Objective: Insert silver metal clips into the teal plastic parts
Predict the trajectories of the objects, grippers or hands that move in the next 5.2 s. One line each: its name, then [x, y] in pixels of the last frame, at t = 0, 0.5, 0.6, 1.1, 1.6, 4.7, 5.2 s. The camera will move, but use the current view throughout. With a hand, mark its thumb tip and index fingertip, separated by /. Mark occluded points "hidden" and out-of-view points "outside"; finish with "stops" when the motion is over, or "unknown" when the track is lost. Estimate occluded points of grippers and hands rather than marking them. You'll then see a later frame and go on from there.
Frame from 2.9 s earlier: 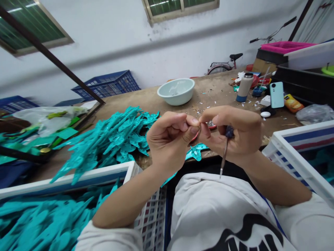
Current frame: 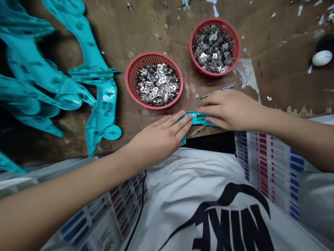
curved teal plastic part: [187, 121] [187, 124] [187, 124] [187, 124] [188, 124] [283, 22] [283, 22]
right hand: [204, 115]/[195, 111] [200, 116]/[189, 118] [200, 117]/[190, 119] [199, 116]/[191, 120] [197, 116]/[191, 117] [193, 146]/[173, 106] [210, 124]/[219, 120]

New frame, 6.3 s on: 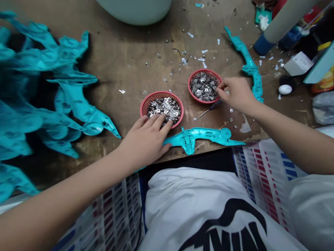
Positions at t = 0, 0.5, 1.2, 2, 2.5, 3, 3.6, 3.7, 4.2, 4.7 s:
curved teal plastic part: [188, 139] [188, 139] [188, 139] [188, 139] [188, 139] [188, 139] [188, 139] [188, 139] [188, 139] [185, 134]
small silver metal clip: hidden [215, 93] [212, 131] [210, 128] [209, 128] [209, 129] [208, 127] [208, 127] [196, 120] hidden
left hand: [167, 142]/[171, 122] [168, 140]/[170, 123] [174, 135]/[173, 120] [172, 137]/[178, 121] [173, 134]/[174, 122] [169, 133]/[170, 118] [170, 132]/[172, 117] [170, 132]/[171, 116] [185, 144]/[191, 122] [186, 158]/[198, 141]
right hand: [217, 91]/[215, 92] [214, 93]/[210, 92] [211, 133]/[208, 134] [212, 128]/[211, 130] [210, 129]/[212, 132] [211, 129]/[213, 132] [212, 130]/[213, 132] [211, 130]/[212, 132] [202, 124]/[192, 118] [203, 127]/[199, 130]

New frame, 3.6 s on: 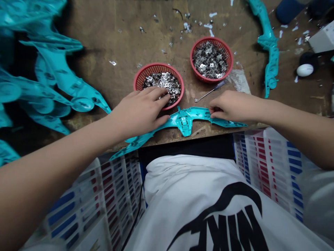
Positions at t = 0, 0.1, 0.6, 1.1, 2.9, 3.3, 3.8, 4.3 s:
small blue-handled screwdriver: [212, 91] [212, 91] hidden hidden [210, 95] [210, 108] [209, 115] [205, 117]
curved teal plastic part: [184, 121] [184, 121] [184, 121] [184, 117] [177, 120] stops
small silver metal clip: [210, 112] [209, 112] [196, 101] hidden hidden hidden hidden hidden
left hand: [167, 115]/[170, 99] [167, 114]/[169, 98] [183, 126]/[192, 103] [184, 142]/[197, 126] [175, 144]/[185, 132] [179, 145]/[192, 127] [178, 141]/[192, 125] [182, 133]/[192, 127]
right hand: [213, 115]/[215, 118] [213, 115]/[214, 118] [203, 106]/[193, 99] [205, 110]/[200, 114] [216, 94]/[211, 98] [212, 108]/[207, 111] [207, 116]/[205, 118] [206, 117]/[208, 122]

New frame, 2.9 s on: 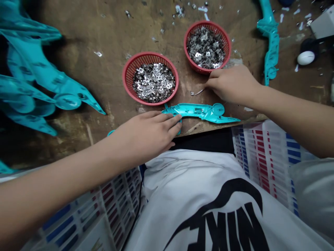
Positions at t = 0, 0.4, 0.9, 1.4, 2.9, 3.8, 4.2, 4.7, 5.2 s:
small blue-handled screwdriver: [207, 87] [208, 100] [206, 108] [203, 111] [205, 99] [204, 97] [204, 97] [203, 95] [205, 92]
left hand: [172, 139]/[182, 127] [177, 140]/[189, 122] [175, 137]/[190, 120] [179, 129]/[190, 122] [177, 128]/[184, 125] [173, 130]/[181, 129] [173, 130]/[180, 129] [174, 131]/[178, 128] [175, 131]/[183, 125]
right hand: [214, 85]/[208, 90] [209, 100]/[204, 104] [205, 109]/[202, 111] [203, 111]/[206, 115] [195, 104]/[191, 103] [196, 97]/[191, 100] [196, 98]/[191, 100] [193, 95]/[190, 96] [202, 94]/[200, 92]

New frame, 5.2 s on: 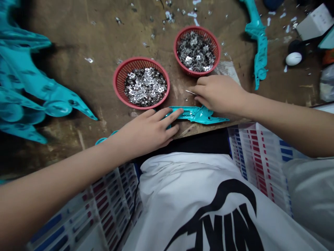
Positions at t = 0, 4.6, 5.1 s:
small blue-handled screwdriver: [197, 95] [205, 83] [205, 83]

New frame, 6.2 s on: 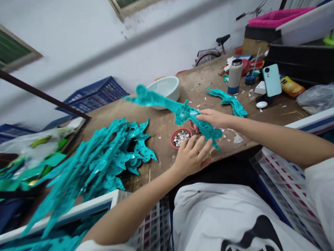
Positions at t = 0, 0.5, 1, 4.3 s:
curved teal plastic part: [183, 112] [202, 155] [204, 158] [207, 156]
left hand: [207, 155]/[210, 140] [185, 164]/[192, 154] [188, 177]/[197, 164] [187, 215]/[183, 212]
right hand: [189, 117]/[192, 125] [205, 144]/[210, 144] [208, 132]/[209, 132] [225, 150]/[223, 150]

